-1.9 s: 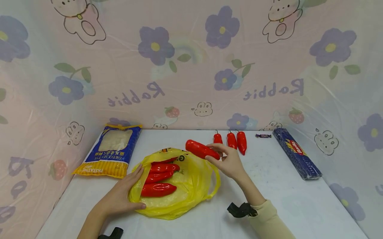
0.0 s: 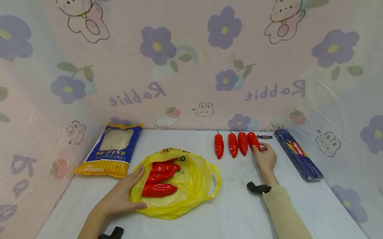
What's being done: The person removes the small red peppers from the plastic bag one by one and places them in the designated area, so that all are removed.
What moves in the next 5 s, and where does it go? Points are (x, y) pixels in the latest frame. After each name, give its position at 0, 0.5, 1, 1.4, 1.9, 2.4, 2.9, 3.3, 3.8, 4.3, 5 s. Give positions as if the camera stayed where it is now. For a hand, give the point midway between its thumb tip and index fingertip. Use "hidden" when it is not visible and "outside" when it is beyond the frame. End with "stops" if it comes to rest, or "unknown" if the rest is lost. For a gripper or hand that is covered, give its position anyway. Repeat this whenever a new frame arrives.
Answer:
right hand: (260, 145) (260, 144) (261, 145) (255, 139) (217, 148) (187, 160) (168, 173) (162, 190) (162, 192) (163, 193) (168, 189)

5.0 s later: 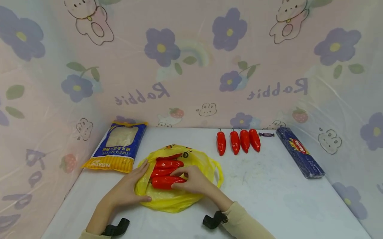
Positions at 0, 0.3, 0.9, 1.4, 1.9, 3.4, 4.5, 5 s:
small red pepper: (167, 182) (172, 181) (196, 161) (229, 152) (237, 159) (227, 165) stops
right hand: (171, 183) (176, 182) (203, 163) (236, 154) (244, 160) (231, 164) (231, 162) (233, 161)

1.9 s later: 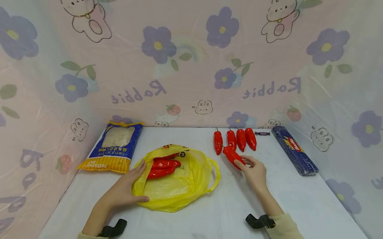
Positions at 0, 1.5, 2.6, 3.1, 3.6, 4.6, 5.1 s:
small red pepper: (234, 157) (224, 163) (225, 162) (225, 160) (222, 160) stops
right hand: (241, 159) (228, 163) (228, 161) (230, 160) (227, 154) (162, 168) (160, 176)

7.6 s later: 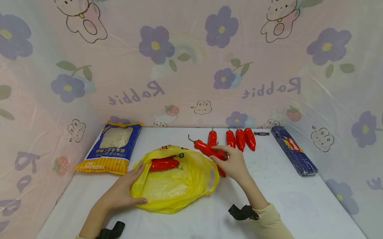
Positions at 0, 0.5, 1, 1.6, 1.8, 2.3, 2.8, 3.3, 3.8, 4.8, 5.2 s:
small red pepper: (209, 150) (237, 153) (241, 163) stops
right hand: (213, 154) (242, 157) (246, 167) (246, 167) (246, 166) (248, 165) (247, 165) (247, 162) (219, 155) (165, 164) (164, 164)

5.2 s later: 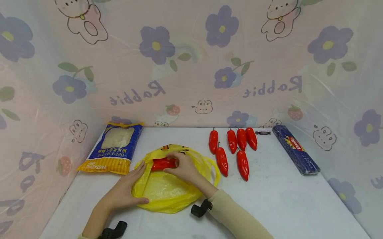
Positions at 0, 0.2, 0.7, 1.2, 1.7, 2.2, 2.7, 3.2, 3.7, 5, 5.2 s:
small red pepper: (165, 164) (165, 164) (165, 164) (164, 166) (165, 171) (170, 171) (174, 172) (184, 168) (209, 154) (259, 156) (258, 159)
right hand: (165, 164) (165, 164) (166, 163) (168, 167) (170, 173) (173, 174) (179, 174) (189, 171) (215, 158) (266, 162) (266, 164)

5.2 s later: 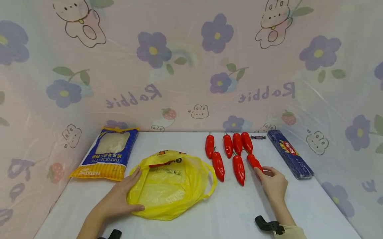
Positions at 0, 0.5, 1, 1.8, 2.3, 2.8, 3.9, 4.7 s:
right hand: (262, 169) (259, 171) (258, 171) (256, 164) (217, 159) (171, 175) (164, 162) (169, 169)

